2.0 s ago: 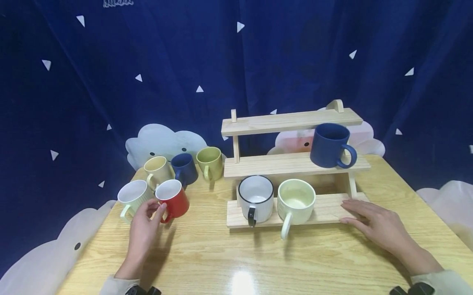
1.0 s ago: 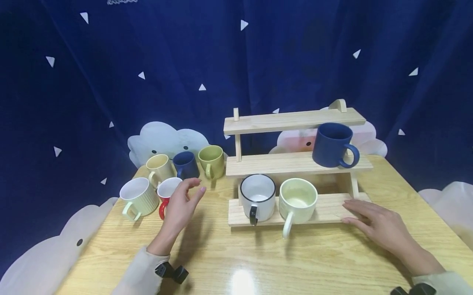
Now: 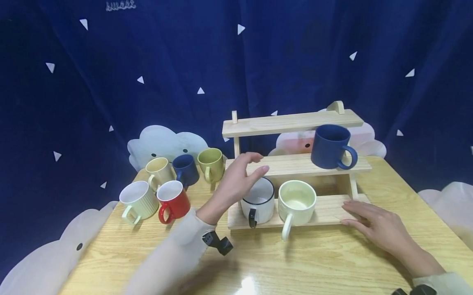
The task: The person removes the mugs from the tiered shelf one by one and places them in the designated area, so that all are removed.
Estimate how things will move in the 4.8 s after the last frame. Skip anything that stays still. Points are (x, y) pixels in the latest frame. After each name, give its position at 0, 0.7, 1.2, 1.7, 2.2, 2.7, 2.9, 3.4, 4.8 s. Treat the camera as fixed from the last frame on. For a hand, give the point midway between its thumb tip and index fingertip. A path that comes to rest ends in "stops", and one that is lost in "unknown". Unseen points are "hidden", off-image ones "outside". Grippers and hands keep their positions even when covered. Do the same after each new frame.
dark blue mug: (330, 147) (330, 147) (330, 147) (330, 147) (331, 143) (327, 142) (324, 143) (320, 146) (315, 152)
left hand: (266, 162) (318, 156) (339, 160) (349, 162) (354, 163) (338, 165) (330, 164) (317, 158) (304, 156)

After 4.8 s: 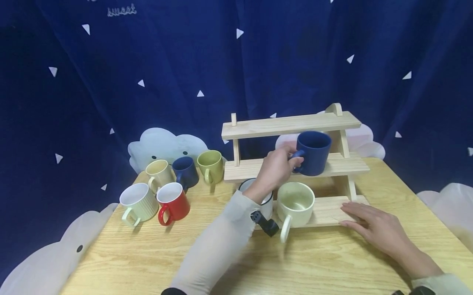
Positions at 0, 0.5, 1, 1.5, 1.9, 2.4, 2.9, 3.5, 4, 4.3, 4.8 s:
dark blue mug: (313, 153) (310, 156) (293, 150) (264, 145) (240, 149) (214, 154) (204, 168) (207, 183) (209, 191) (208, 196) (206, 197)
left hand: (302, 157) (297, 160) (281, 156) (255, 156) (231, 161) (206, 168) (196, 181) (200, 195) (202, 203) (202, 208) (201, 208)

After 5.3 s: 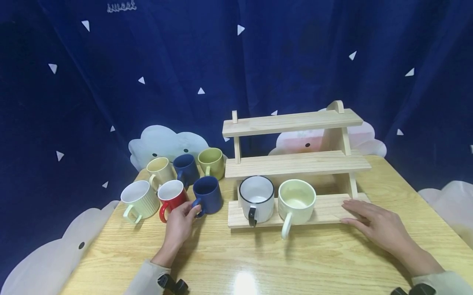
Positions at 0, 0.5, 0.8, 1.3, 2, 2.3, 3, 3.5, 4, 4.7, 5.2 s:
white mug with black rim and handle: (256, 200) (256, 200) (256, 200) (256, 200) (256, 200) (256, 200) (256, 200) (254, 204) (247, 213) (208, 218) (175, 227)
left hand: (202, 206) (202, 207) (199, 204) (209, 202) (244, 214) (251, 216) (255, 217) (247, 217) (232, 218) (191, 230) (159, 241)

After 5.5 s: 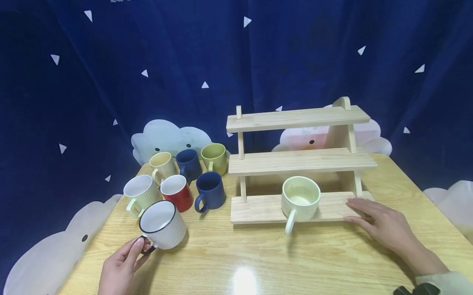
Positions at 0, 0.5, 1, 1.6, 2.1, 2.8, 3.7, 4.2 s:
white mug with black rim and handle: (163, 225) (137, 228) (118, 232) stops
left hand: (149, 239) (125, 242) (104, 247) (91, 244) (118, 222) (192, 207) (272, 217) (294, 226)

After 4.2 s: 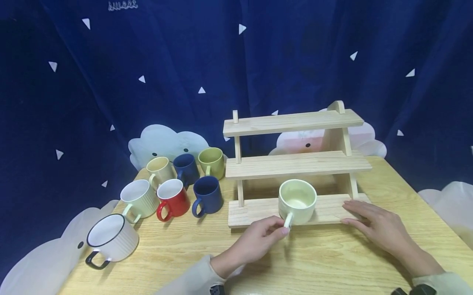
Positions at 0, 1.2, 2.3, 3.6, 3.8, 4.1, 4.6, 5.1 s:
wide cream mug: (297, 202) (285, 211) (232, 220) (161, 232) (157, 232) (155, 234) stops
left hand: (291, 228) (263, 225) (210, 240) (145, 257) (141, 258) (137, 258) (134, 257) (133, 240)

